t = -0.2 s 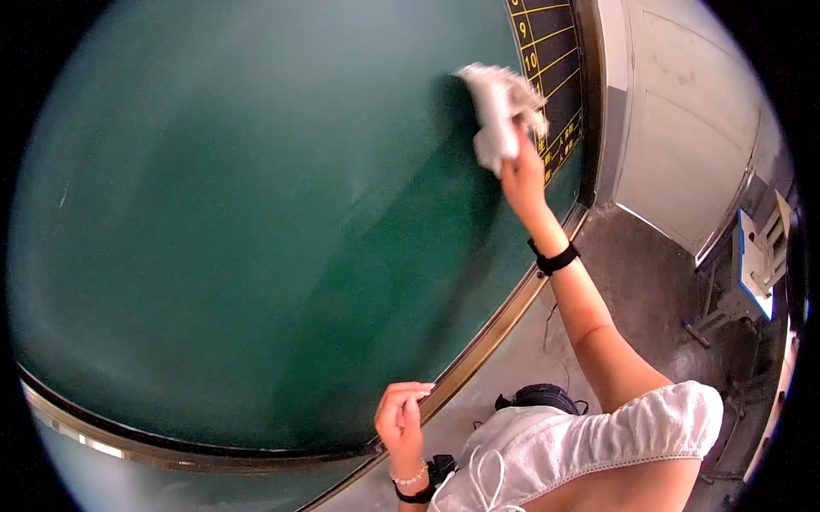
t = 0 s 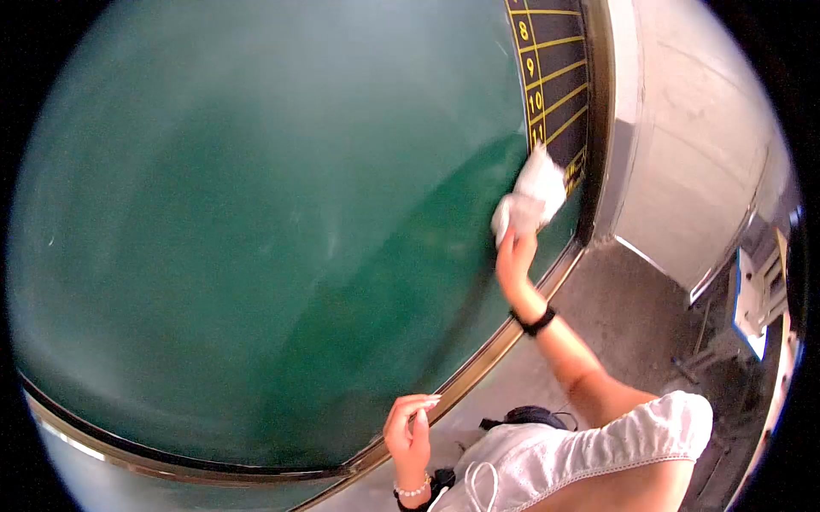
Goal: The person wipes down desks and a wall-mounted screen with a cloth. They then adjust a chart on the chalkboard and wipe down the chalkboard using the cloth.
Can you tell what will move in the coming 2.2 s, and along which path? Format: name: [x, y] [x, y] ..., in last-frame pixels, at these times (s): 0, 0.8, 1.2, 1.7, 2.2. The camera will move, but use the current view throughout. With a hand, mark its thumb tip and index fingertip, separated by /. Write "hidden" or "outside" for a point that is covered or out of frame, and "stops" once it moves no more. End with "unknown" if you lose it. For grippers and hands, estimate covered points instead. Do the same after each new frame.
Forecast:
white cleaning cloth: [530, 196] [478, 29] [519, 177] outside [365, 17]
left hand: [422, 408]/[429, 404] [462, 333]/[457, 312] [546, 284]/[536, 235] [588, 132]/outside [545, 72]/[524, 7]
right hand: [512, 224]/[511, 209] [485, 43]/outside [507, 211]/[508, 177] unknown

